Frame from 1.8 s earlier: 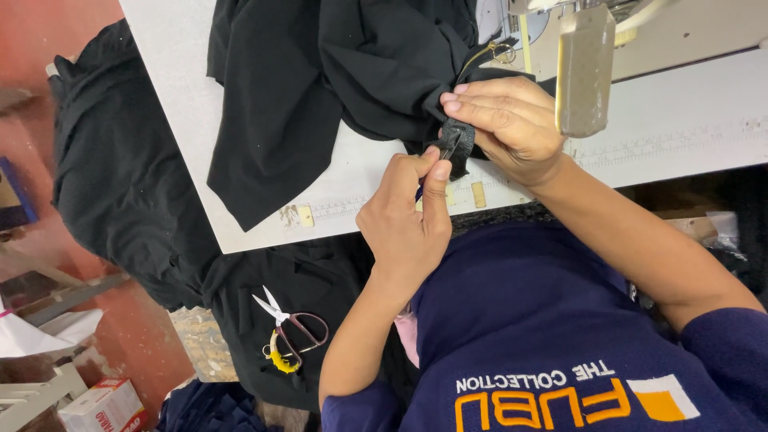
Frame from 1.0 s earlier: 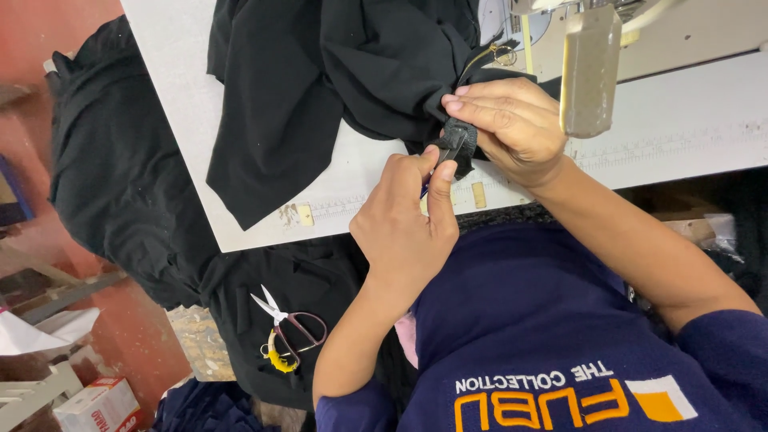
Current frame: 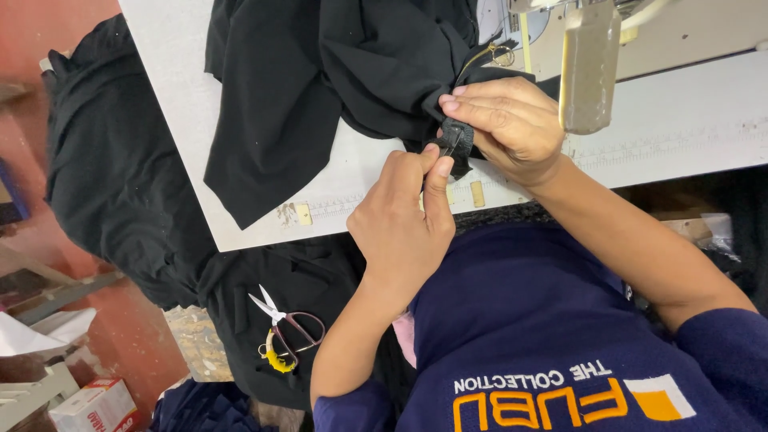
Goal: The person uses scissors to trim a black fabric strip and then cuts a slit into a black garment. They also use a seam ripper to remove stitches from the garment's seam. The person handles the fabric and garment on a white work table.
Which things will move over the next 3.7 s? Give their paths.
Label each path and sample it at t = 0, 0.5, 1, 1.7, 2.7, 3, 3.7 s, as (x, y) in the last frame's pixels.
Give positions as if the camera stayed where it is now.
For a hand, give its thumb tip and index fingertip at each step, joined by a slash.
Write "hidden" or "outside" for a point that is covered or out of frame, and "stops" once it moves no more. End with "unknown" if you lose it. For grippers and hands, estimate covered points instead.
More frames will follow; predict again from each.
right hand: (454, 111)/(448, 105) (444, 119)/(448, 105) stops

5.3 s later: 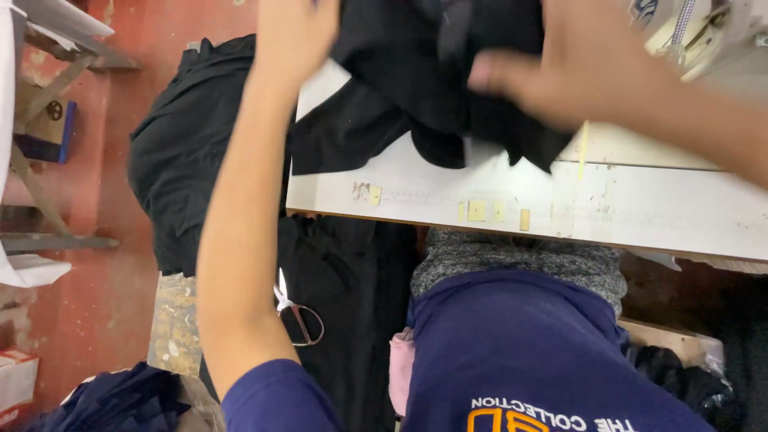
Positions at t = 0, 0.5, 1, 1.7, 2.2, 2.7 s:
black garment with zipper: (426, 78) (393, 54) (453, 144) (470, 133) (462, 143) (459, 148)
blue-handled thread snips: hidden hidden (404, 152) (477, 151) (424, 164) (413, 173)
right hand: (476, 73)/outside (644, 113)/(617, 57) (499, 176)/(503, 136) (498, 211)/(489, 199) (475, 173)/(493, 164) unknown

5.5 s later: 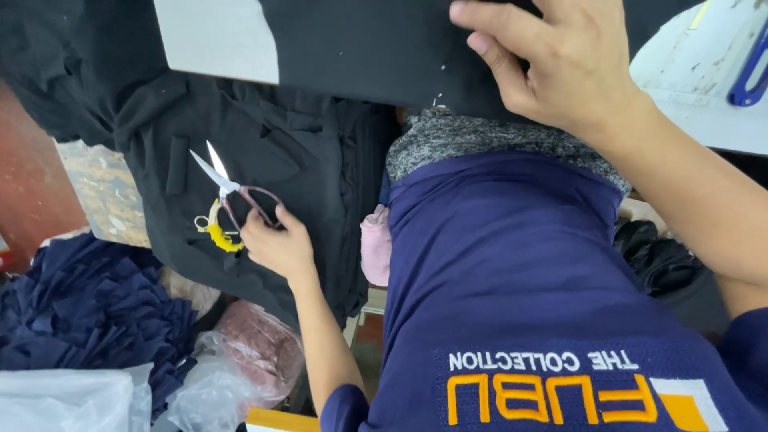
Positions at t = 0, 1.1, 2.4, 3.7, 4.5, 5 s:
black garment with zipper: (414, 48) (436, 45) (459, 18) (470, 3) outside outside
scissors with maroon and yellow handles: (233, 196) (375, 196) (430, 163) (433, 140) (439, 119) (439, 112)
left hand: (280, 207)/(257, 211) (400, 223)/(390, 205) (443, 197)/(442, 186) (447, 168)/(450, 166) (452, 148)/(457, 151) (453, 143)/(458, 141)
right hand: (478, 25)/(463, 12) (454, 95)/(465, 97) (460, 98)/(463, 99) (464, 91)/(464, 97) stops

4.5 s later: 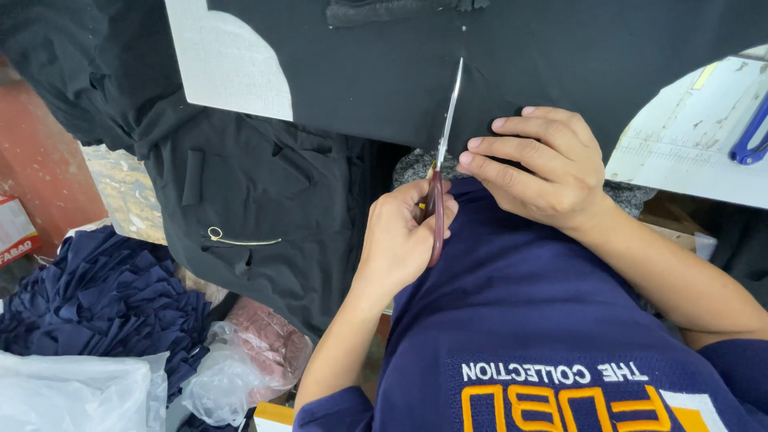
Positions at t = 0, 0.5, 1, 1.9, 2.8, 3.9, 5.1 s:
black garment with zipper: (474, 62) (475, 61) (476, 62) (489, 55) (494, 53) (491, 53) (465, 92)
scissors with maroon and yellow handles: (440, 166) (440, 161) (442, 154) (447, 146) (450, 135) (453, 125) (284, 249)
left hand: (452, 198)/(457, 196) (452, 194)/(459, 187) (455, 191)/(464, 183) (469, 186)/(470, 181) (471, 176)/(469, 189) (475, 170)/(470, 188) (275, 253)/(260, 247)
right hand: (465, 154)/(465, 158) (465, 154)/(465, 159) (467, 157)/(464, 161) (468, 162)/(473, 166) (479, 163)/(486, 172) (491, 168)/(490, 175) (515, 170)/(561, 60)

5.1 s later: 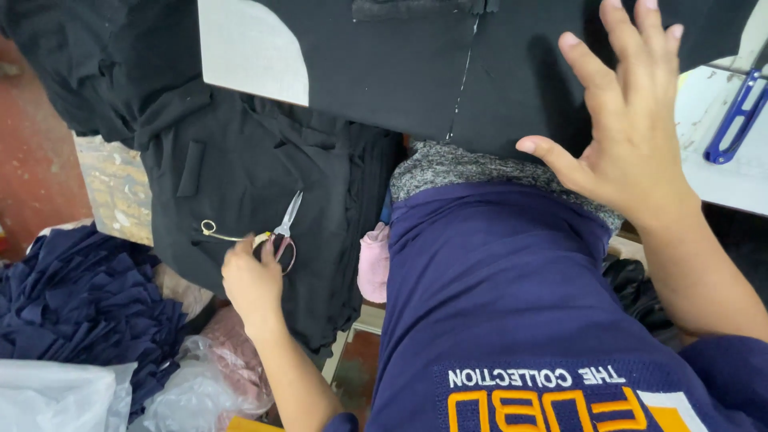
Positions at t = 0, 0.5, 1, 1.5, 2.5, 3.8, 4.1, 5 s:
black garment with zipper: (480, 66) (480, 66) (480, 66) (480, 66) outside outside outside outside
blue-handled thread snips: (737, 115) (744, 123) (751, 130) (304, 90) (383, 170) (632, 109) (618, 151) (616, 143)
left hand: (270, 242)/(254, 236) (345, 146)/(362, 117) (580, 227)/(600, 187) (318, 78)/(303, 61) (404, 111)/(401, 104) (697, 108)/(700, 30) (661, 171)/(629, 112) (650, 150)/(622, 119)
right hand: (520, 143)/(565, 38) (598, 116)/(637, 66) (741, 147)/outside (608, 65)/(596, 86) (720, 31)/outside (711, 57)/(723, 63) (726, 58)/(736, 96) (703, 76)/(732, 89)

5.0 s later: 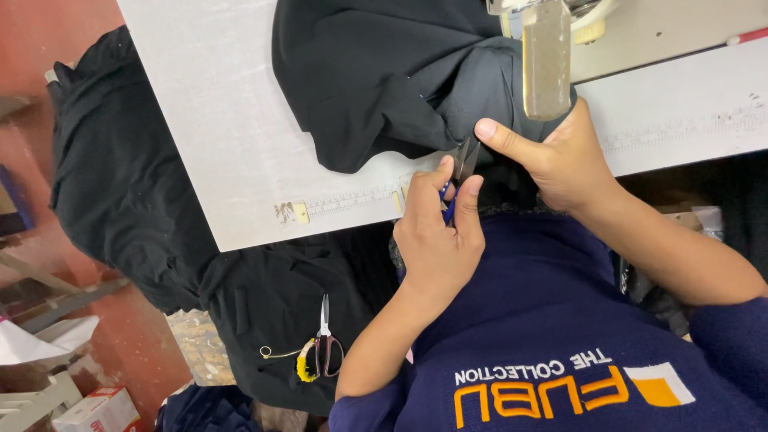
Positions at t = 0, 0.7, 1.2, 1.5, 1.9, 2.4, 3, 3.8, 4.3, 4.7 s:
blue-handled thread snips: (456, 184) (452, 189) (450, 192) (450, 190) (449, 189) (446, 191) (443, 189) (446, 181) (442, 188) (441, 191)
left hand: (472, 181)/(450, 169) (470, 187)/(446, 173) (467, 190)/(444, 176) (467, 189)/(444, 176) (466, 187)/(443, 171) (463, 189)/(440, 174) (457, 181)/(444, 172) (449, 180)/(452, 181) (454, 179)/(446, 175) (455, 180)/(442, 175)
right hand: (479, 122)/(505, 120) (477, 127)/(498, 104) (476, 134)/(488, 95) (475, 136)/(486, 99) (474, 138)/(482, 97) (474, 139)/(485, 97) (479, 134)/(484, 104) (480, 133)/(487, 99) (485, 137)/(496, 94) (489, 137)/(504, 93)

